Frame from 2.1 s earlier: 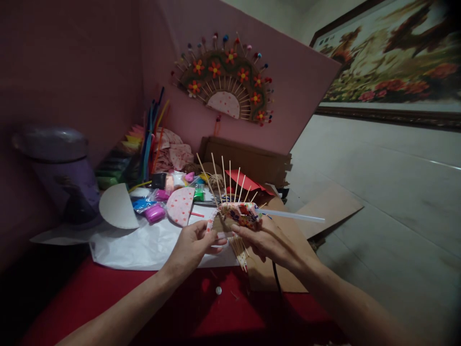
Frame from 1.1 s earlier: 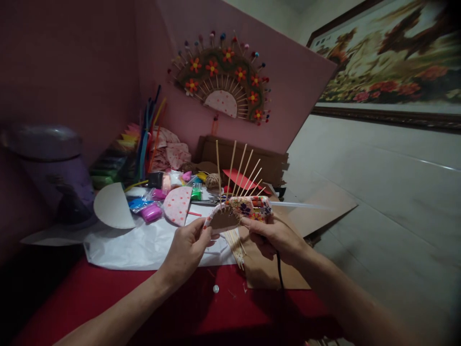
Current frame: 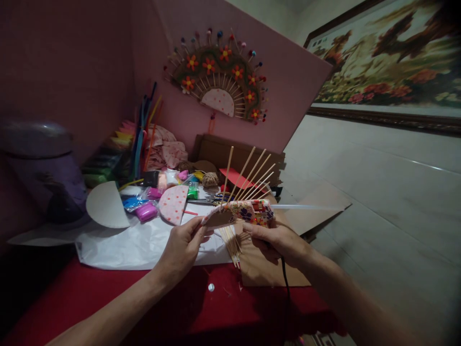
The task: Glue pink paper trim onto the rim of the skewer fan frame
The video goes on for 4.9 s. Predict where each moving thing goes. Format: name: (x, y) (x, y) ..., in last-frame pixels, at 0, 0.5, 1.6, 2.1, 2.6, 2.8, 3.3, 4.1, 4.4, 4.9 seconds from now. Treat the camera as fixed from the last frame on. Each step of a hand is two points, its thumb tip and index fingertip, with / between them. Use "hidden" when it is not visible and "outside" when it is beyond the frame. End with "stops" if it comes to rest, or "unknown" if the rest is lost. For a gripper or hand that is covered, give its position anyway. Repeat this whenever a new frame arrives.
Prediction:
floral hot glue gun: (256, 212) (254, 216) (245, 217) (241, 218) (241, 218) (241, 218) (236, 216) (240, 213) (241, 217) (240, 220)
left hand: (210, 228)/(216, 224) (209, 228)/(216, 222) (209, 224)/(213, 228) (209, 223)/(209, 231) (208, 222)/(209, 230) stops
right hand: (244, 224)/(261, 241) (242, 228)/(253, 242) (232, 229)/(244, 243) (229, 229)/(240, 244) (230, 230)/(241, 244) (228, 229)/(235, 241) (225, 227)/(234, 240) (228, 225)/(239, 238) (230, 228)/(233, 238) (230, 231)/(241, 244)

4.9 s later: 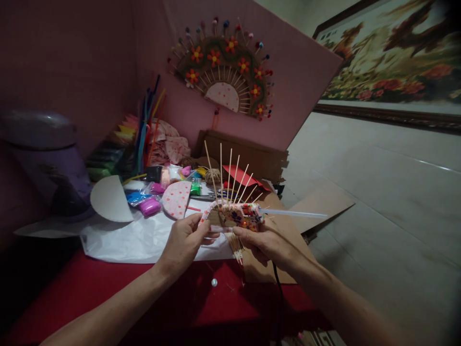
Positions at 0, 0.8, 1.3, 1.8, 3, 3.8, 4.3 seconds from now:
right hand: (234, 227)/(245, 241) (233, 226)/(241, 236) (231, 230)/(232, 235) (232, 226)/(236, 236) (231, 223)/(237, 241) (228, 221)/(242, 244) (228, 224)/(235, 241)

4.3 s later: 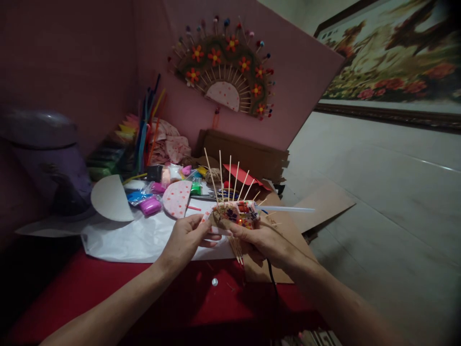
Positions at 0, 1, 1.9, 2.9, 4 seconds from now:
cardboard fan frame with skewers: (221, 217) (226, 218) (210, 194) (230, 195) (266, 193)
floral hot glue gun: (242, 213) (257, 202) (290, 222) (281, 236) (281, 236)
left hand: (217, 218)/(220, 225) (217, 222)/(217, 226) (197, 205)/(193, 211) (212, 212)/(216, 213) unknown
right hand: (229, 224)/(236, 240) (250, 210)/(241, 218) (290, 227)/(286, 220) (236, 200)/(233, 202) (270, 197)/(267, 204)

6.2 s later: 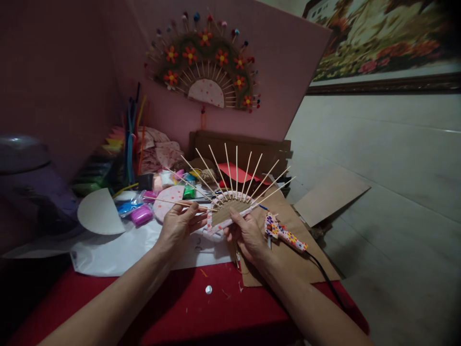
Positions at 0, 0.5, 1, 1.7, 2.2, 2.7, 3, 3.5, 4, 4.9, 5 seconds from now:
left hand: (201, 204)/(195, 206) (199, 204)/(193, 208) (200, 201)/(193, 206) (199, 201)/(195, 205) (200, 201)/(197, 195) stops

